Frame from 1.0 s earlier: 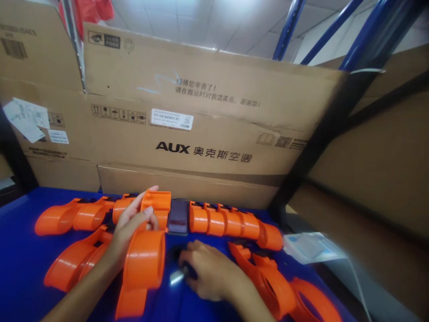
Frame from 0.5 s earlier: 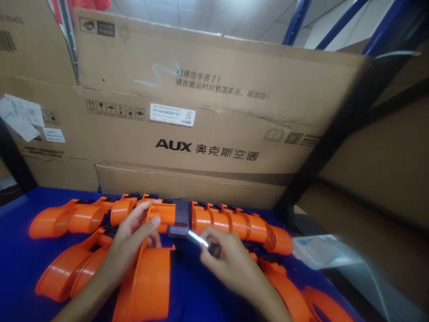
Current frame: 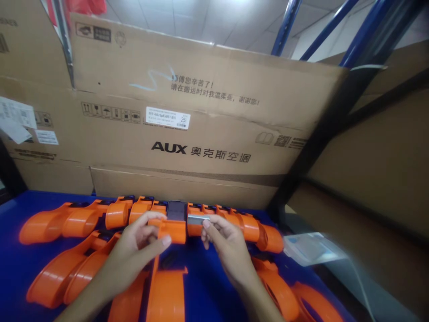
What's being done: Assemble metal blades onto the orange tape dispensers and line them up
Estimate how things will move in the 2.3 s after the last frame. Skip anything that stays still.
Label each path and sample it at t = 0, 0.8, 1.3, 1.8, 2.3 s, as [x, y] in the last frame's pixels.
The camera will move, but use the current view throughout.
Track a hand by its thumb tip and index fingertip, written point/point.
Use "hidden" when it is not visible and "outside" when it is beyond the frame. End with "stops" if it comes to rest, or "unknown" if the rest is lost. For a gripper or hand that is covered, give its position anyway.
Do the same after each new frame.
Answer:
orange tape dispenser: [166, 270] [163, 273] [161, 273] [164, 274] [175, 276]
small metal blade: [198, 218] [197, 223] [197, 224] [195, 226] [178, 224]
left hand: [169, 234]/[166, 218] [167, 235]/[168, 218] [165, 234]/[166, 215] [168, 237]/[169, 218] [175, 245]/[178, 229]
right hand: [204, 220]/[202, 224] [203, 222]/[202, 229] [203, 223]/[202, 235] [199, 229]/[199, 239] [191, 243]/[184, 220]

